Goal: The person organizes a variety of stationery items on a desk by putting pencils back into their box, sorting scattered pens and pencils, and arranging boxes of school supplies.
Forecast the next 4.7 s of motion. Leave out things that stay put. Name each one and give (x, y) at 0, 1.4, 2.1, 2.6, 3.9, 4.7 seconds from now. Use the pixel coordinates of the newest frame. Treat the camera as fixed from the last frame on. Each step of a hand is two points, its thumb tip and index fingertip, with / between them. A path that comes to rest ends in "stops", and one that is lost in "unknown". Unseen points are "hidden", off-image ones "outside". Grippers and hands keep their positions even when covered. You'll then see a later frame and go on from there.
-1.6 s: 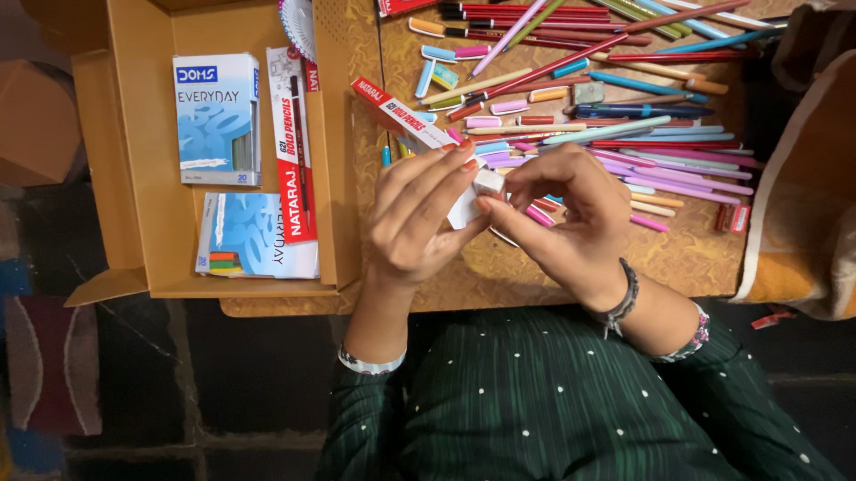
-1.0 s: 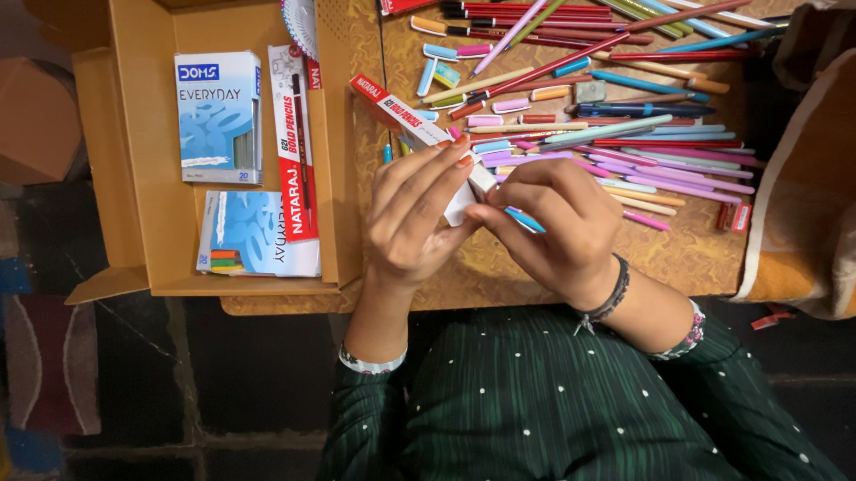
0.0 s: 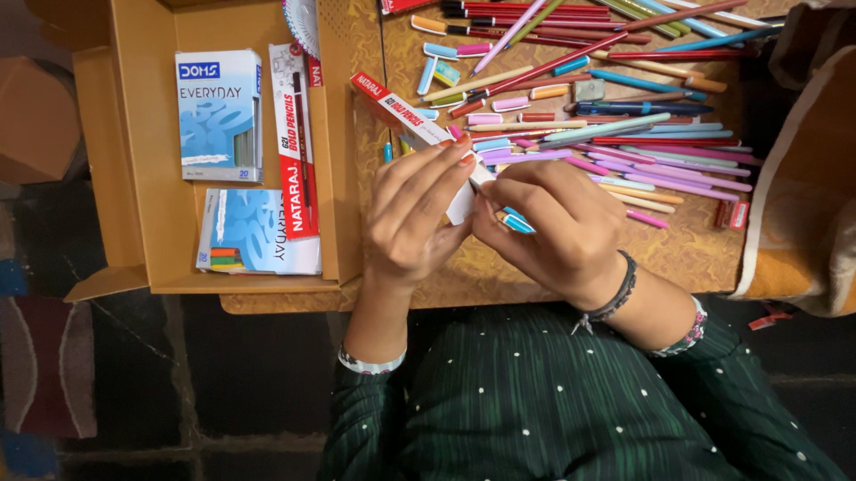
red and white Nataraj pencil box: (420, 130) (407, 135) (435, 139) (451, 121) (403, 128) (399, 152)
small red and blue sharpener: (732, 214) (732, 214) (754, 207) (580, 194) (434, 175) hidden
left hand: (477, 192)/(464, 153) (480, 198)/(434, 157) (501, 202)/(461, 165) (528, 197)/(489, 153) (461, 198)/(424, 154) (473, 239)/(420, 196)
right hand: (485, 192)/(494, 182) (532, 202)/(538, 180) (727, 205)/(755, 194) (575, 218)/(611, 190) (448, 219)/(436, 177) (420, 207)/(390, 142)

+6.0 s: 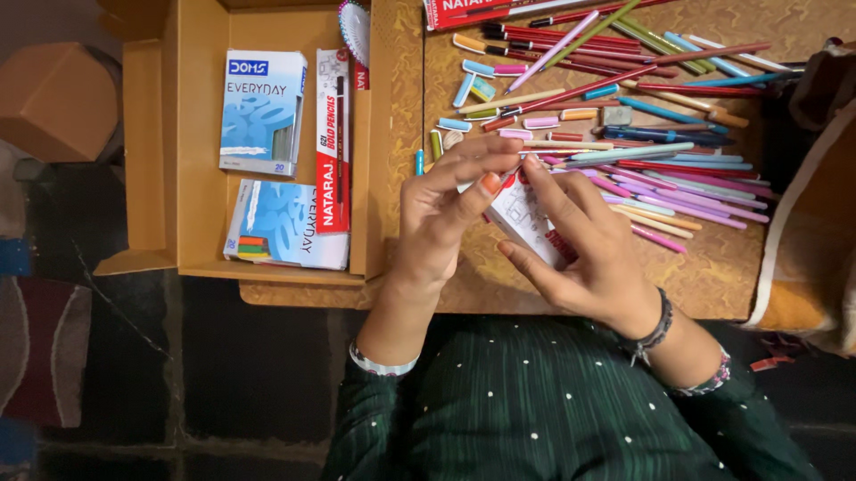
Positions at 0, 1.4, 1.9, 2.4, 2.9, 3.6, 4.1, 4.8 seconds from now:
red and white Nataraj pencil box: (546, 238) (543, 244) (542, 246) (544, 247) (537, 254) (452, 198) (293, 147) (327, 110)
left hand: (495, 184)/(511, 169) (497, 190)/(505, 164) (496, 187)/(507, 156) (519, 204)/(534, 163) (505, 204)/(495, 180) (482, 243)/(424, 179) (325, 158)/(274, 92) (350, 131)/(299, 70)
right hand: (508, 253)/(528, 161) (495, 232)/(545, 156) (489, 231)/(536, 159) (496, 232)/(544, 150) (487, 223)/(514, 160) (414, 146)/(457, 69) (401, 175)/(412, 99) (405, 195)/(408, 141)

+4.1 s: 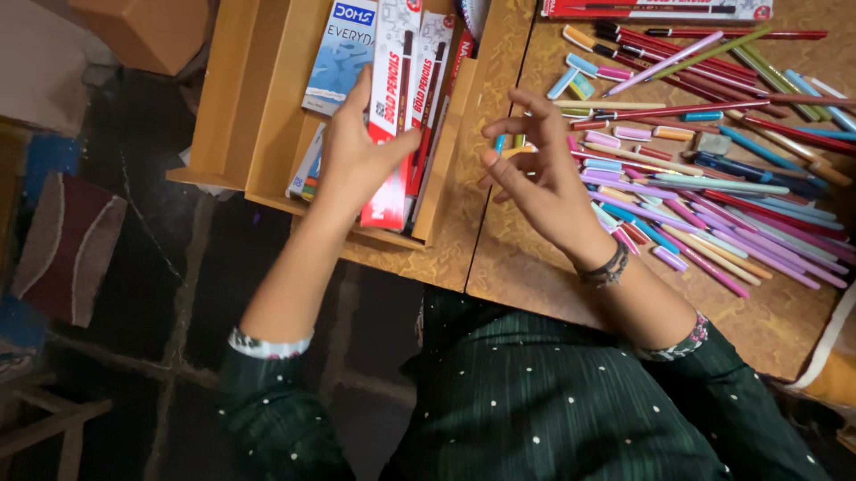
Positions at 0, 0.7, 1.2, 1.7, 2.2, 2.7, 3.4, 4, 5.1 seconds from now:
red and white Nataraj pencil box: (392, 114) (415, 90) (423, 45) (420, 43) (458, 54) stops
red and white Nataraj pencil box: (655, 7) (655, 7) (655, 7) (655, 7) (655, 7) (655, 7) (655, 7) (702, 12) (629, 48)
pair of red pencils with black ends: (671, 114) (671, 114) (671, 114) (671, 114) (671, 114) (671, 114) (687, 125) (751, 182) (749, 195)
left hand: (416, 132)/(386, 59) (430, 115)/(397, 47) (436, 66)/outside (429, 77)/(396, 13) (578, 222)/(599, 167) (616, 217)/(629, 188) (641, 103)/(644, 75) (560, 41)/outside (530, 130)/(511, 74)
right hand: (489, 163)/(516, 94) (481, 185)/(497, 134) (478, 186)/(490, 138) (489, 198)/(494, 153) (589, 223)/(594, 192) (732, 182)/(735, 169) (693, 135)/(695, 123) (721, 197)/(730, 187) (750, 198)/(742, 198)

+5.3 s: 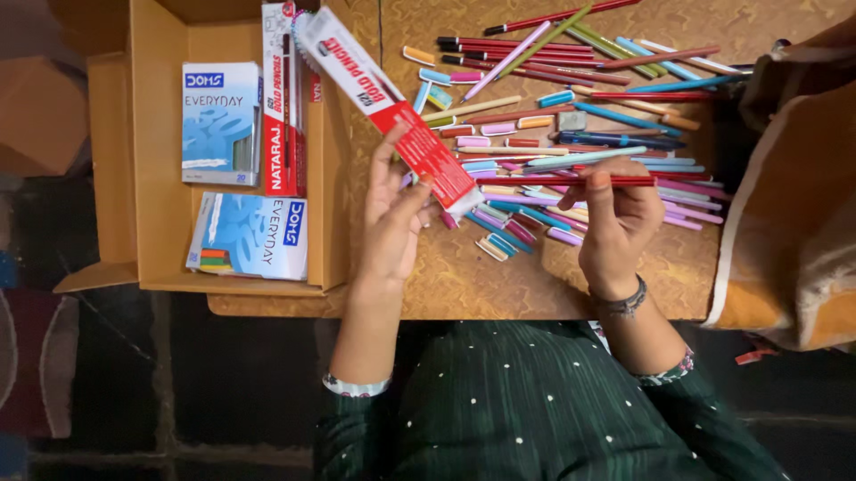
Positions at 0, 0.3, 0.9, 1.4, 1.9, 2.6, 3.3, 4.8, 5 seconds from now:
red and white Nataraj pencil box: (388, 114) (438, 149) (431, 155) (440, 165) (426, 164) (423, 158) (411, 153) (407, 145) (403, 149)
pair of red pencils with black ends: (564, 180) (556, 177) (512, 174) (480, 168) (513, 164) (504, 172) (491, 163) (395, 89) (385, 106)
left hand: (429, 181)/(399, 126) (465, 217)/(445, 160) (457, 214)/(418, 143) (468, 228)/(450, 164) (485, 225)/(490, 168) (487, 218)/(513, 205) (501, 216)/(483, 173) (455, 215)/(443, 224) (455, 223)/(438, 227)
right hand: (600, 172)/(590, 173) (599, 173)/(590, 165) (534, 214)/(526, 191) (518, 206)/(506, 188) (493, 215)/(513, 178) (529, 177)/(520, 163) (519, 180)/(516, 164) (455, 190)/(460, 156) (458, 172)/(456, 159)

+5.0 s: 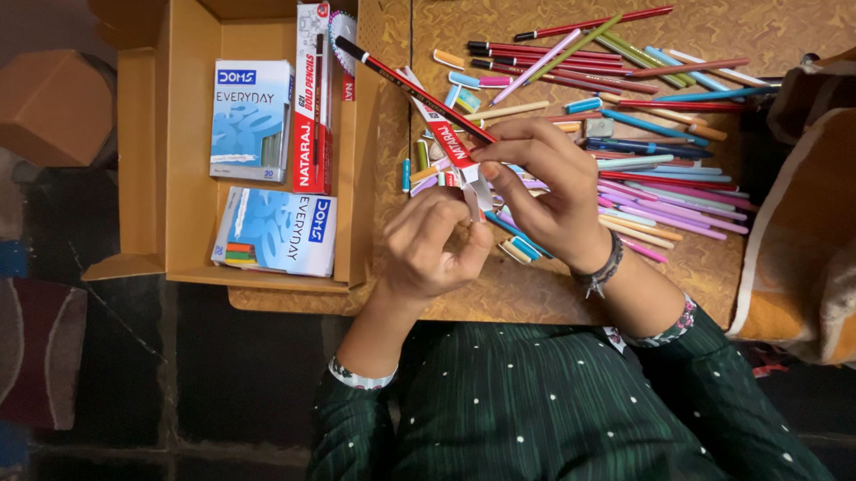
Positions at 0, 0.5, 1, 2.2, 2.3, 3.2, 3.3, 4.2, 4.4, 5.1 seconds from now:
pair of red pencils with black ends: (423, 95) (404, 120) (410, 119) (410, 76) (412, 73) (421, 83) (424, 84) (666, 287) (591, 249) hidden
left hand: (479, 215)/(463, 217) (475, 218)/(458, 223) (456, 209)/(476, 188) (461, 197)/(455, 158) (475, 205)/(460, 163) (490, 209)/(469, 160) (488, 206)/(466, 161) (476, 205)/(449, 135) (481, 208)/(464, 143) (479, 213)/(473, 159)
right hand: (485, 165)/(485, 152) (480, 181)/(473, 162) (482, 162)/(490, 160) (462, 179)/(452, 131) (464, 175)/(456, 129) (463, 179)/(457, 130) (469, 181)/(462, 130) (756, 378)/(718, 313) (616, 290)/(603, 246) (484, 236)/(489, 218)

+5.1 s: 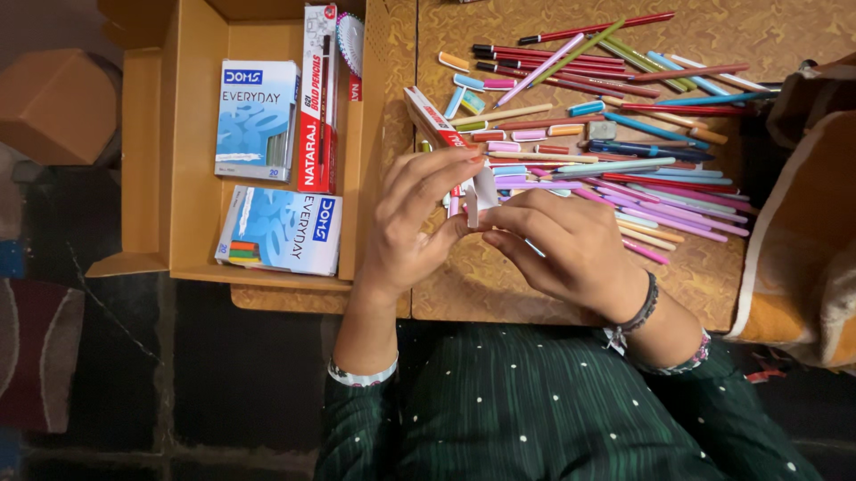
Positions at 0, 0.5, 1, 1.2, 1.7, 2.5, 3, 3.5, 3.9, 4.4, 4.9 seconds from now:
pair of red pencils with black ends: (551, 75) (551, 75) (551, 75) (556, 75) (562, 92) (568, 96) (601, 111) (710, 263) (623, 282) (511, 228) hidden
left hand: (482, 214)/(478, 160) (483, 222)/(464, 165) (486, 221)/(468, 164) (486, 222)/(468, 166) (487, 223)/(468, 164) (487, 225)/(472, 168) (489, 223)/(473, 168) (493, 219)/(473, 164) (488, 222)/(459, 168) (485, 221)/(461, 173) (480, 220)/(462, 177)
right hand: (487, 237)/(493, 218) (542, 116)/(544, 106) (571, 88)/(577, 74) (569, 92)/(575, 76) (581, 86)/(586, 85) (580, 100)/(589, 84) (607, 123)/(628, 113) (715, 261)/outside (818, 369)/(699, 303) (524, 270)/(546, 268) (484, 230)/(487, 215)

